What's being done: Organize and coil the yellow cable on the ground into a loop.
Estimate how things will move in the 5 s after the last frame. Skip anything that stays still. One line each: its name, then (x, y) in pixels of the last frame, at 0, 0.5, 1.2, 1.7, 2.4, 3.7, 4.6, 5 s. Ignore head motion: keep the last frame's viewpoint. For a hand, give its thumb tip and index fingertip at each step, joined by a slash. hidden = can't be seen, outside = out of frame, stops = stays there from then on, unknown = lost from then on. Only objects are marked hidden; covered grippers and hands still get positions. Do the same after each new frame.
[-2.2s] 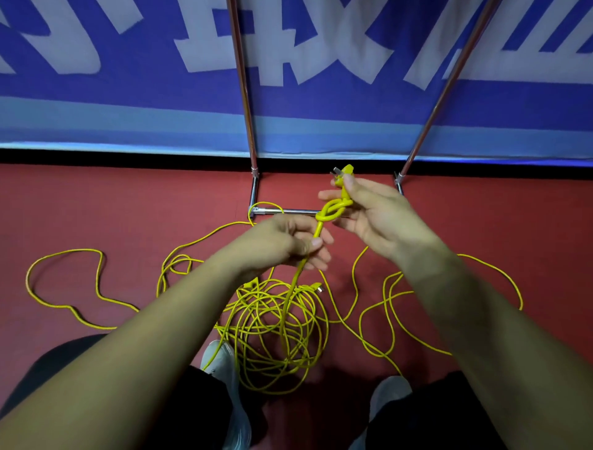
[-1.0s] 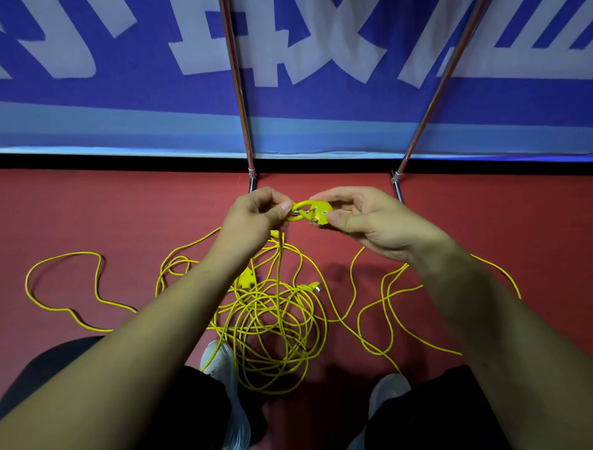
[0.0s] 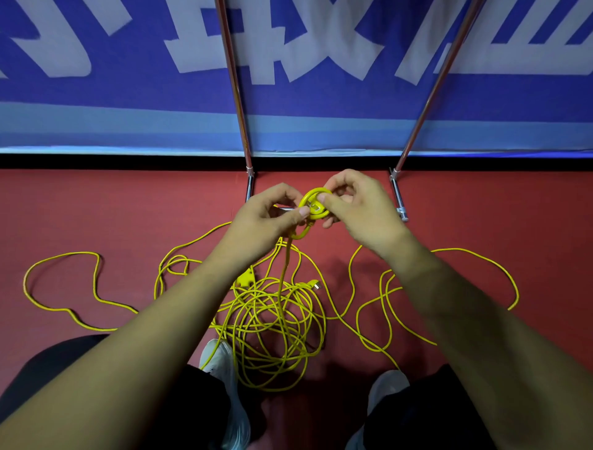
yellow power cable: (284, 269) (296, 266) (248, 283) (250, 280) (274, 276) (297, 275) (250, 284) (302, 311)
left hand: (307, 212)/(302, 208) (282, 191)/(276, 183) (312, 222)/(292, 193) (277, 190)/(277, 203) (279, 195)/(282, 203) (318, 213)/(327, 225) (288, 224)/(280, 228) (314, 216)/(313, 214)
right hand: (321, 196)/(326, 191) (304, 211)/(296, 210) (325, 204)/(318, 208) (340, 206)/(337, 207) (328, 186)/(323, 182) (337, 179)/(338, 187) (355, 167)/(356, 177) (310, 231)/(306, 231)

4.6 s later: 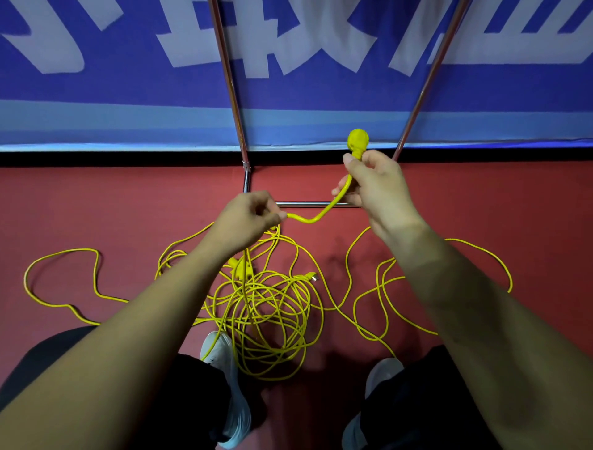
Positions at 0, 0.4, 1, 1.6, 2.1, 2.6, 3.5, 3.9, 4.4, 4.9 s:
yellow power cable: (246, 274) (297, 298) (273, 295) (273, 287) (274, 290) (268, 289) (263, 288) (262, 286) stops
left hand: (282, 215)/(275, 219) (307, 205)/(306, 205) (285, 220)/(275, 234) (237, 192)/(234, 200) (271, 230)/(249, 247) (214, 196)/(205, 218) (245, 209)/(257, 223) (221, 172)/(235, 193) (282, 219)/(286, 246) (254, 212)/(264, 243)
right hand: (346, 157)/(347, 167) (304, 221)/(299, 221) (328, 184)/(329, 187) (334, 208)/(333, 216) (352, 185)/(357, 191) (362, 181)/(382, 197) (394, 186)/(389, 195) (369, 207)/(366, 216) (295, 235)/(295, 243) (325, 197)/(322, 196)

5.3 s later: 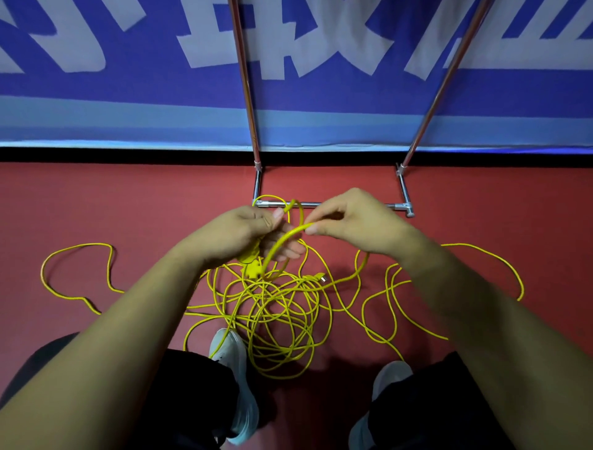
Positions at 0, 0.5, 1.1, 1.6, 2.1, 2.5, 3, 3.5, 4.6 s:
yellow power cable: (278, 278) (276, 279) (278, 276) (281, 288) (283, 282) (271, 277) (262, 278) (258, 284) (265, 279)
left hand: (285, 217)/(295, 242) (271, 205)/(283, 235) (271, 200)/(282, 228) (285, 219)/(295, 250) (266, 190)/(254, 213) (238, 164)/(245, 198) (244, 168)/(258, 183) (268, 199)/(271, 221) (264, 200)/(272, 224)
right hand: (307, 230)/(304, 229) (331, 214)/(324, 215) (336, 214)/(332, 217) (319, 228)/(313, 230) (363, 205)/(366, 210) (353, 210)/(355, 225) (361, 215)/(364, 238) (308, 262)/(297, 263) (330, 221)/(327, 221)

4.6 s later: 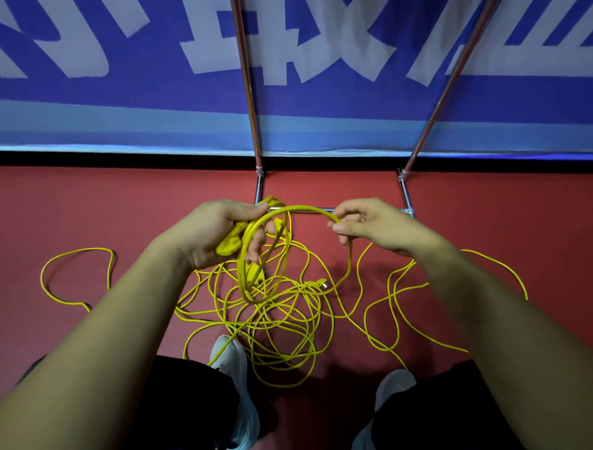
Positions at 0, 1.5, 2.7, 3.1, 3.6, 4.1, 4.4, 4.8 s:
yellow power cable: (269, 288) (285, 296) (262, 284) (286, 295) (256, 273) (267, 278) (266, 279) (280, 289)
left hand: (268, 208)/(276, 232) (278, 208)/(270, 225) (267, 198)/(267, 215) (277, 204)/(281, 221) (274, 222)/(279, 241) (262, 210)/(265, 218) (275, 220)/(278, 229) (260, 209)/(264, 215)
right hand: (334, 228)/(331, 229) (332, 224)/(341, 231) (318, 280)/(324, 283) (333, 225)/(339, 230) (319, 219)/(317, 214) (340, 219)/(340, 225) (308, 226)/(308, 230) (339, 228)/(346, 234)

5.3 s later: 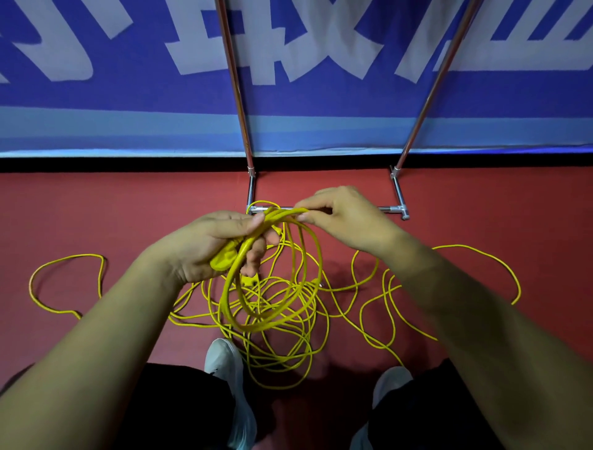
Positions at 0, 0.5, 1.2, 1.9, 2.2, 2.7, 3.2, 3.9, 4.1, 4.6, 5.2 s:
yellow power cable: (271, 292) (259, 287) (235, 264) (255, 271) (251, 276) (238, 266) (268, 278) (275, 278) (260, 277) (257, 264) (224, 252)
left hand: (273, 224)/(270, 237) (248, 213)/(244, 227) (247, 189)/(250, 202) (265, 213)/(270, 224) (277, 229)/(282, 242) (252, 215)/(260, 224) (254, 211)/(259, 214) (273, 225)/(275, 233) (272, 234)/(277, 237) (242, 198)/(251, 208) (228, 184)/(230, 192)
right hand: (299, 216)/(290, 215) (341, 211)/(341, 214) (326, 278)/(337, 276) (335, 219)/(338, 217) (286, 232)/(288, 227) (321, 210)/(320, 208) (321, 224)/(328, 230) (310, 223)/(319, 228) (314, 216)/(320, 219) (335, 218)/(336, 222) (312, 262)/(318, 268)

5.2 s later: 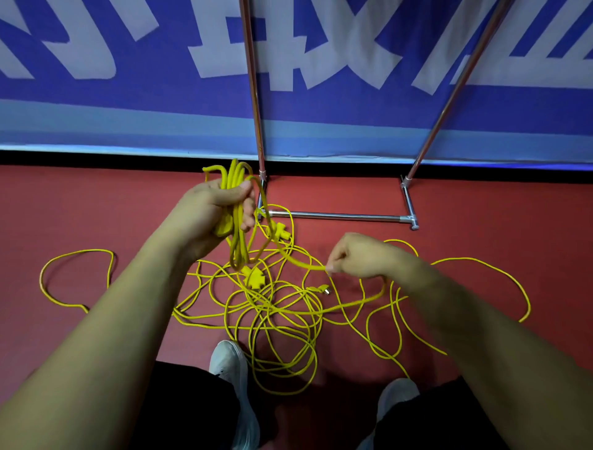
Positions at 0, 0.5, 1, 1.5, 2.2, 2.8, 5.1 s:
yellow power cable: (243, 255) (292, 280) (263, 265) (275, 262) (261, 272) (280, 277) (260, 250)
left hand: (252, 188)/(254, 196) (305, 240)/(305, 240) (273, 216)/(279, 225) (271, 212)/(273, 220) (270, 228)/(268, 235) (300, 237)/(306, 248) (236, 171)/(243, 171)
right hand: (327, 269)/(332, 275) (321, 212)/(332, 215) (346, 208)/(345, 207) (344, 243)/(350, 246) (357, 204)/(347, 208) (306, 230)/(309, 233) (335, 258)/(341, 260)

